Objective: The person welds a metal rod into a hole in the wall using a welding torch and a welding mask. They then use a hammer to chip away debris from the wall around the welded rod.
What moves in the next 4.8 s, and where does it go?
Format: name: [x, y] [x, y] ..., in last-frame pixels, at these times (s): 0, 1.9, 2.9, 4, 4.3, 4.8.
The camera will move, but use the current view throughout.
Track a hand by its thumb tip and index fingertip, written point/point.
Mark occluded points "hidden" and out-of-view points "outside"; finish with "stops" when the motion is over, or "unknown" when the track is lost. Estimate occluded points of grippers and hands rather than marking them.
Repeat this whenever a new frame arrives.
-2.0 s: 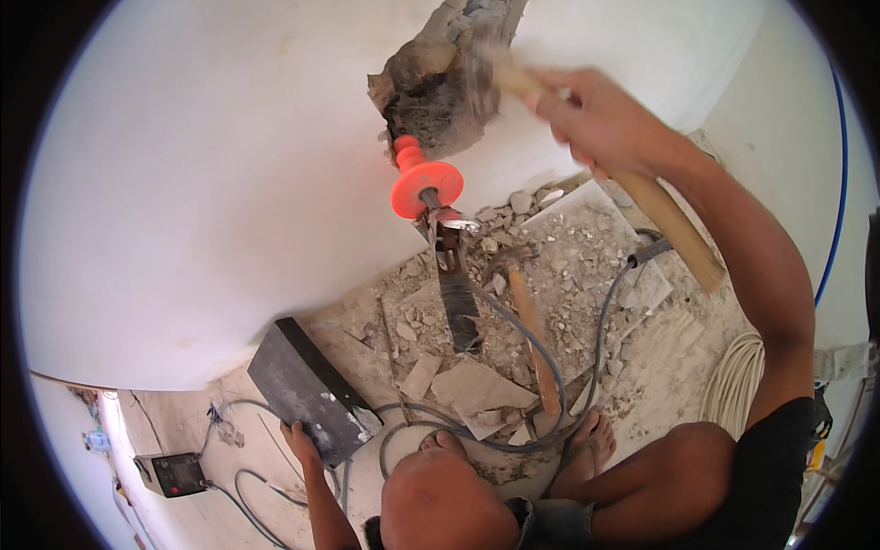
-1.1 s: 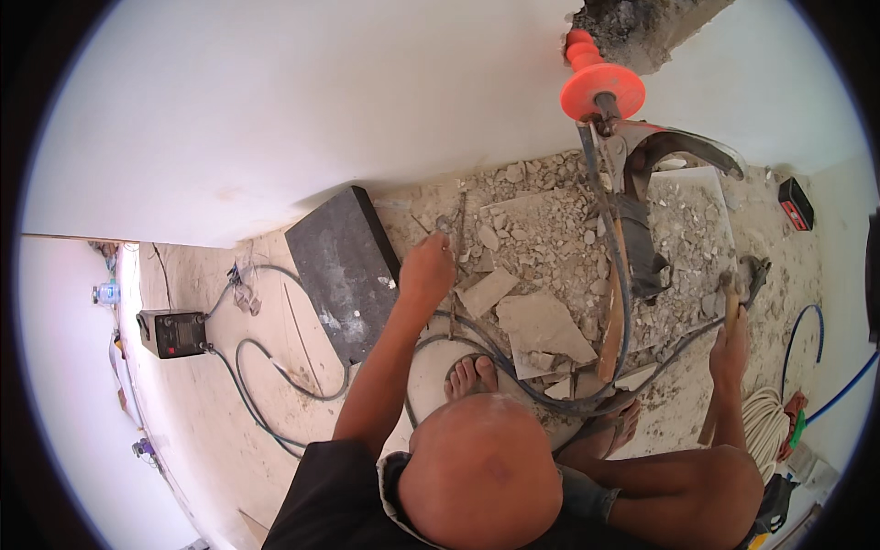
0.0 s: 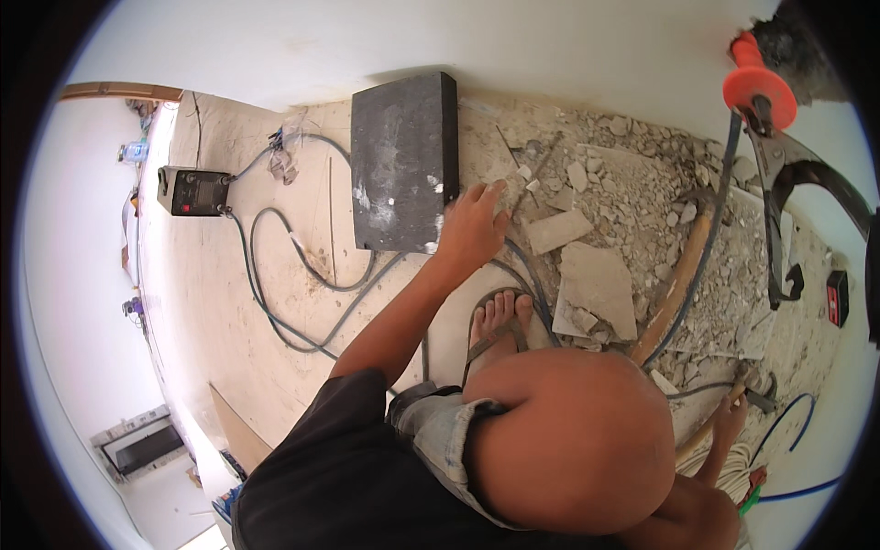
small sledgehammer with pale wooden handle: [715, 419] hidden hidden [719, 443] stops
welding electrode holder with cable: [759, 392] [753, 385] [790, 368] [823, 357] [826, 357] [829, 372]
thin grey welding rod: [331, 220] outside hidden hidden hidden hidden
right hand: [729, 397]/[743, 395] [773, 372]/[766, 410] [805, 390]/[799, 363] [801, 409]/[835, 329] [804, 409]/[838, 331] [824, 433]/[839, 328]

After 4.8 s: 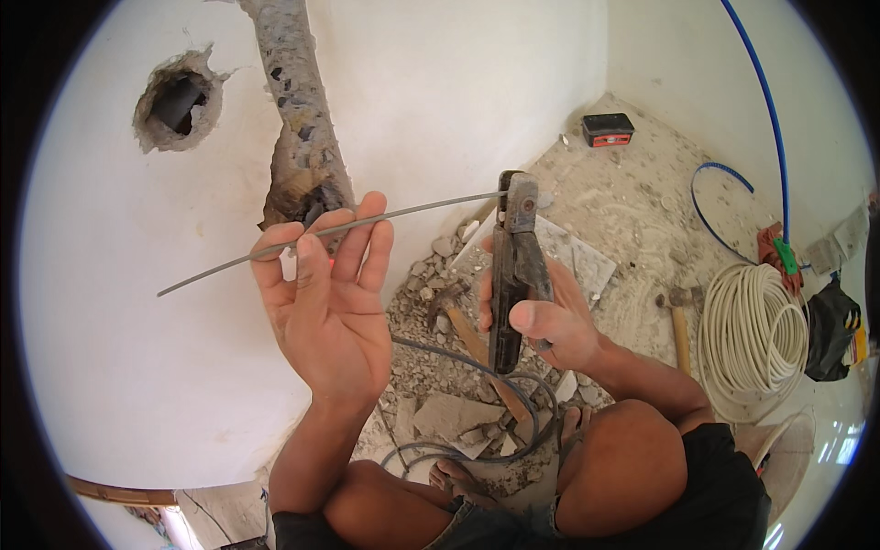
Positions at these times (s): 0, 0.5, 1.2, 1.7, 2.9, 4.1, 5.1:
black foam welding shield: hidden hidden outside outside [192, 366] [183, 352] [187, 358]
welding electrode holder with cable: [514, 268] [552, 228] [454, 230] [466, 227] [452, 230] [446, 231] [434, 230]
thin grey welding rod: [327, 230] [427, 163] [354, 197] stops
left hand: [301, 244]/[301, 221] [204, 405]/[204, 370] outside outside [169, 515]/[149, 507] [148, 521]/[129, 508] [156, 527]/[144, 505]
right hand: [515, 313]/[488, 243] [536, 269]/[573, 174] [427, 268]/[467, 176] [437, 256]/[479, 174] [423, 256]/[458, 178] [419, 257]/[455, 178] [403, 258]/[446, 176]

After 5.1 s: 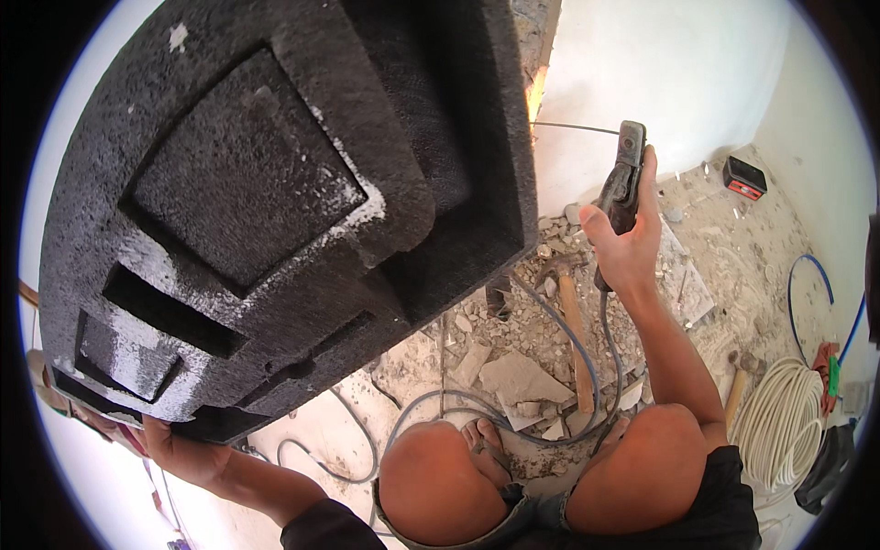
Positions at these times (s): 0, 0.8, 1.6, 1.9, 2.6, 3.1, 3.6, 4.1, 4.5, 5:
black foam welding shield: [275, 220] [277, 224] [279, 223] [266, 225] [275, 225] [231, 226] [231, 226] [230, 231] [231, 229] [225, 225]
welding electrode holder with cable: [620, 197] [616, 200] [591, 199] [600, 194] [610, 204] [604, 235] [601, 197] [619, 211] [605, 194] [622, 219]
thin grey welding rod: [557, 125] [549, 126] [536, 130] [534, 127] [546, 127] [561, 163] [532, 128] [551, 141] [534, 123] [557, 132]
left hand: [150, 401]/[145, 370] [143, 401]/[134, 373] [146, 399]/[128, 371] [141, 407]/[125, 376] [143, 399]/[127, 372] [143, 407]/[137, 386] [146, 404]/[148, 389] stops
right hand: [585, 209]/[644, 154] [583, 207]/[639, 158] [559, 226]/[620, 144] [566, 216]/[620, 150] [612, 166]/[603, 168] [589, 230]/[616, 186] [570, 216]/[620, 158] [585, 220]/[637, 162] [571, 217]/[627, 152] [602, 216]/[628, 177]

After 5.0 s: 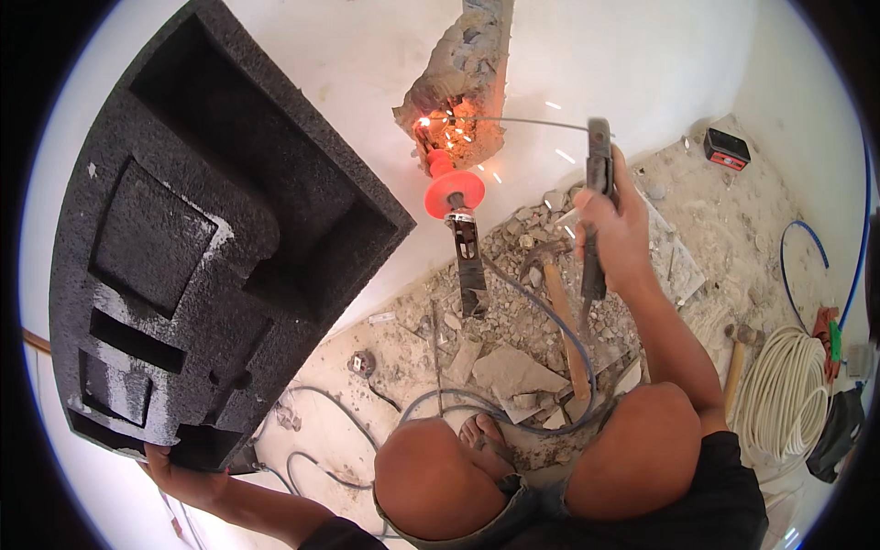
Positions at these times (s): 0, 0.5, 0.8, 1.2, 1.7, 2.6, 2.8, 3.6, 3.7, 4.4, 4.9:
black foam welding shield: [206, 250] [212, 252] [214, 251] [220, 251] [230, 249] [297, 248] stops
welding electrode holder with cable: [598, 201] [586, 187] [580, 182] [577, 183] [574, 180] [572, 179] [565, 180] [560, 176] [559, 176] [553, 176] [553, 169]
thin grey welding rod: [523, 120] [505, 120] [517, 117] [501, 117] [507, 118] [519, 116] [513, 119] [510, 116] [511, 115] [513, 115] [505, 111]
left hand: [152, 437]/[151, 423] [151, 438]/[152, 423] [152, 439]/[154, 421] [153, 438]/[149, 413] [146, 436]/[142, 413] [150, 435]/[134, 402] stops
right hand: [576, 201]/[602, 158] [553, 203]/[599, 145] [552, 199]/[593, 137] [543, 204]/[589, 141] [549, 198]/[586, 131] [548, 194]/[585, 129] [537, 195]/[577, 128] [531, 194]/[575, 134] [534, 193]/[574, 128] [525, 192]/[565, 125] [523, 189]/[567, 124]

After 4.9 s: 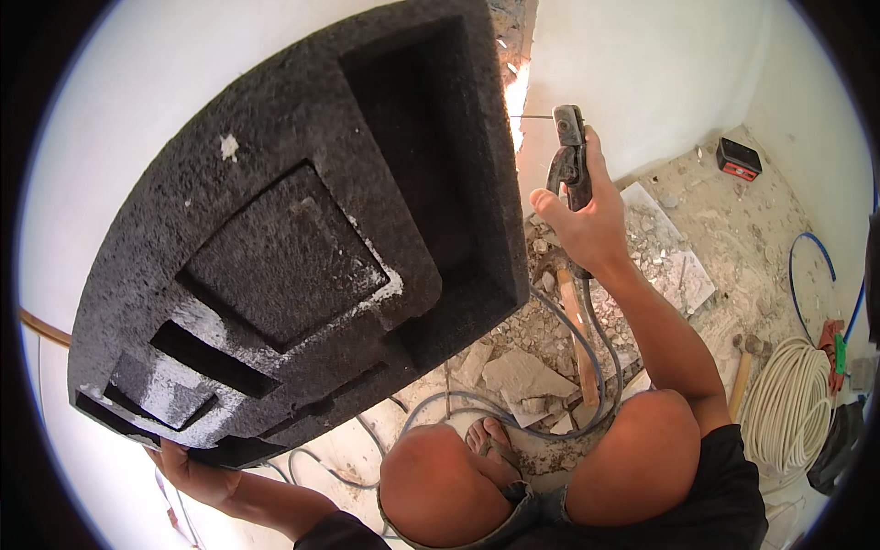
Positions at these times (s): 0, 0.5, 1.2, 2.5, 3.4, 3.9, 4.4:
black foam welding shield: [316, 245] [319, 244] [320, 246] [318, 245] [306, 249] [264, 270] [262, 272]
welding electrode holder with cable: [572, 176] [569, 177] [561, 175] [554, 166] stops
thin grey welding rod: [527, 117] [531, 119] [528, 118] [519, 111] [512, 116] [504, 111] [500, 110]
right hand: [542, 195]/[587, 133] [539, 192]/[582, 130] [533, 195]/[578, 135] [532, 183]/[573, 122] [528, 177]/[573, 123] [529, 167]/[566, 130] [527, 165]/[559, 124]

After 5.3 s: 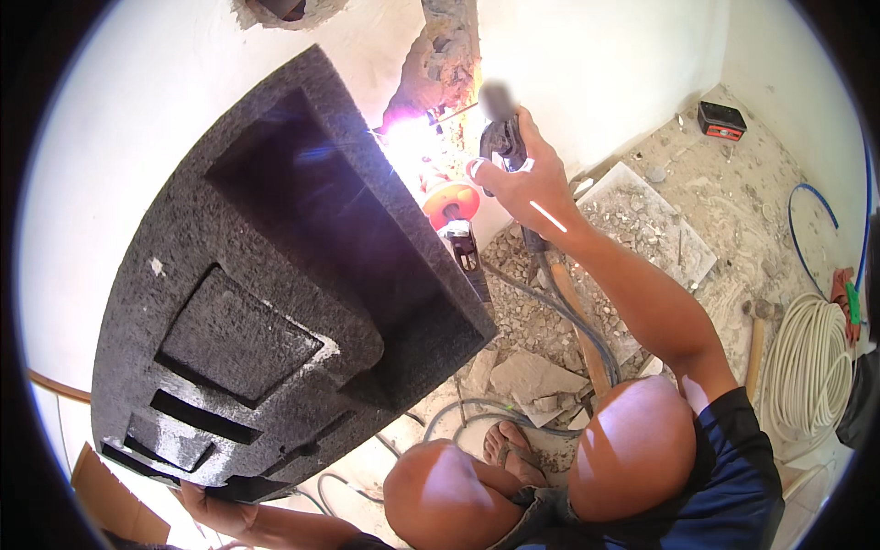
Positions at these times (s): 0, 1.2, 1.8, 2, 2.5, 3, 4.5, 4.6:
black foam welding shield: [278, 296] [288, 294] [295, 291] [294, 292] [296, 288] [278, 290] [299, 288] [301, 288]
welding electrode holder with cable: [506, 151] [503, 153] [493, 154] [495, 148] [489, 154] [514, 144] [490, 159] [491, 158]
right hand: [477, 158]/[514, 110] [475, 164]/[487, 129] [461, 168]/[487, 114] [460, 161]/[491, 112] [460, 170]/[487, 122] [485, 152]/[502, 117] [466, 174]/[485, 128] [474, 175]/[490, 129]

